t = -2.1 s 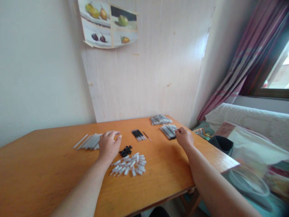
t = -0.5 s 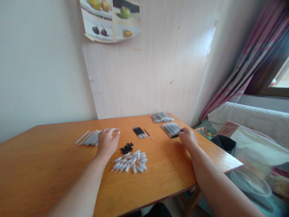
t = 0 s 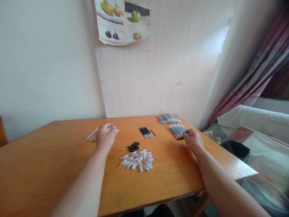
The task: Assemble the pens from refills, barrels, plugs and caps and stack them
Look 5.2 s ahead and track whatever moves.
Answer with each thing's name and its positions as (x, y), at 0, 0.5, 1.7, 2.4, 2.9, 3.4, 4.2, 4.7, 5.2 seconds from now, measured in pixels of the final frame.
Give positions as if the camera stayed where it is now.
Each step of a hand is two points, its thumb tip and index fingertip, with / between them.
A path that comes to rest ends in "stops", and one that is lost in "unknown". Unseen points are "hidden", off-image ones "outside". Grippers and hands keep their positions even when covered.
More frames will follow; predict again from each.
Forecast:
translucent white pen barrel: hidden (115, 135) (117, 136) (116, 130) (110, 126) (114, 127) (116, 133) (115, 125) (123, 132)
thin black ink refill: (154, 134) (154, 134) (154, 134) (154, 134) (154, 134) (154, 135) (157, 135) (149, 135) (138, 134)
right hand: (184, 133)/(185, 134) (176, 133)/(178, 134) (153, 129)/(155, 132) (155, 129)/(155, 132) (156, 129)/(156, 131) (159, 137)/(159, 137) (160, 138)/(162, 139) unknown

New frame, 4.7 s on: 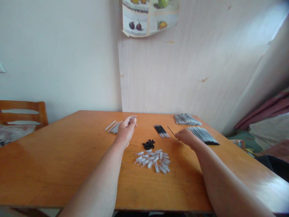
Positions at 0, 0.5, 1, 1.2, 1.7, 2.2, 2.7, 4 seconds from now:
translucent white pen barrel: (132, 119) (140, 127) (137, 125) (140, 126) (143, 130) (144, 134) (148, 136) (145, 133)
thin black ink refill: (166, 134) (155, 132) (153, 127) (157, 125) (159, 125) (158, 129) (156, 132) hidden
left hand: (137, 120)/(136, 118) (148, 128)/(148, 127) (146, 125)/(144, 127) (147, 128)/(146, 128) (145, 133)/(149, 132) (147, 135)/(151, 134) (151, 138)/(155, 136) (147, 135)/(150, 133)

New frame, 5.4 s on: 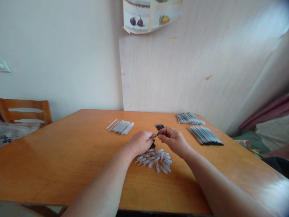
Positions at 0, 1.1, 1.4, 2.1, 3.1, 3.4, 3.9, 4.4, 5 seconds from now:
small black end plug: (157, 135) (157, 136) (156, 136) (158, 134) (158, 134) (159, 133) (159, 132) (159, 133) (162, 131)
right hand: (159, 137)/(159, 136) (159, 138)/(158, 137) (158, 138)/(158, 139) (160, 133)/(160, 138) (159, 136)/(159, 139) (159, 133)/(161, 142) (161, 133)/(160, 137) (160, 132)/(162, 137) (163, 129)/(165, 135)

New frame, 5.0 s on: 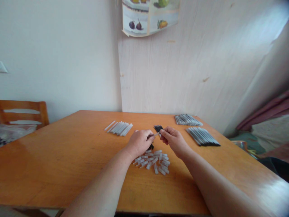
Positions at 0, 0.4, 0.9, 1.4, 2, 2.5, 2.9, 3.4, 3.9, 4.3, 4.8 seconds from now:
translucent white pen barrel: (152, 136) (152, 136) (152, 135) (152, 136) (152, 135) (149, 130) (148, 129) (148, 129) (147, 129) (147, 128) (141, 127)
small black end plug: (160, 133) (160, 131) (160, 131) (161, 131) (162, 131) (156, 125) (155, 124) (155, 124) (155, 123) (153, 122) (140, 113)
translucent white pen cap: hidden hidden hidden hidden hidden hidden hidden (159, 151) (158, 149) (157, 148) (158, 141)
left hand: (155, 137)/(154, 140) (155, 137)/(153, 141) (155, 137)/(154, 141) (155, 138)/(153, 140) (154, 137)/(154, 138) (150, 133)/(151, 134) (149, 131)/(149, 133) (149, 131)/(149, 133) (149, 132)/(149, 133) (149, 130)/(148, 131) (143, 123)/(143, 125)
right hand: (161, 130)/(163, 136) (162, 129)/(162, 135) (162, 129)/(163, 135) (162, 129)/(164, 135) (165, 128)/(164, 133) (162, 147)/(163, 147) (162, 158)/(163, 153) (162, 154)/(162, 152) (161, 149)/(159, 147) (160, 149)/(159, 148) (159, 142)/(160, 144)

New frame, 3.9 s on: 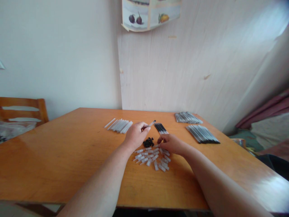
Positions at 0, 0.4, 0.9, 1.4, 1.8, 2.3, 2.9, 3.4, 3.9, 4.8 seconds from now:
translucent white pen barrel: (148, 126) (147, 125) (141, 124) (142, 124) (144, 125) (145, 125) (146, 125) (146, 125) (146, 124) (154, 128)
small black end plug: (155, 121) (153, 119) (140, 111) (133, 114) (135, 116) (134, 117) (136, 117) (135, 117) (135, 116) hidden
translucent white pen cap: (158, 146) (157, 145) (158, 138) (154, 137) (155, 136) (156, 133) (156, 133) (156, 133) (156, 132) (162, 128)
left hand: (149, 129)/(149, 130) (149, 128)/(149, 128) (144, 121)/(143, 123) (144, 120)/(142, 124) (146, 122)/(144, 124) (147, 121)/(145, 124) (149, 122)/(146, 125) (149, 123)/(146, 125) (149, 122)/(146, 125) (152, 131)/(155, 129)
right hand: (161, 146)/(159, 144) (160, 147)/(159, 145) (159, 140)/(160, 141) (154, 139)/(155, 140) (154, 137)/(156, 138) (156, 134)/(157, 136) (157, 135)/(157, 138) (158, 134)/(157, 137) (157, 133)/(156, 136) (162, 129)/(162, 132)

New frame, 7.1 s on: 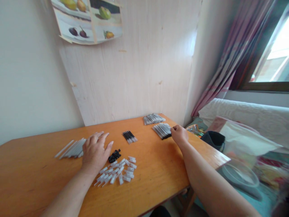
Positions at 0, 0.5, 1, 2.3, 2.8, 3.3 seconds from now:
left hand: (111, 142)/(108, 134) (112, 143)/(109, 135) (111, 143)/(109, 136) (71, 144)/(75, 141) (76, 147)/(78, 144) (79, 146)/(80, 146)

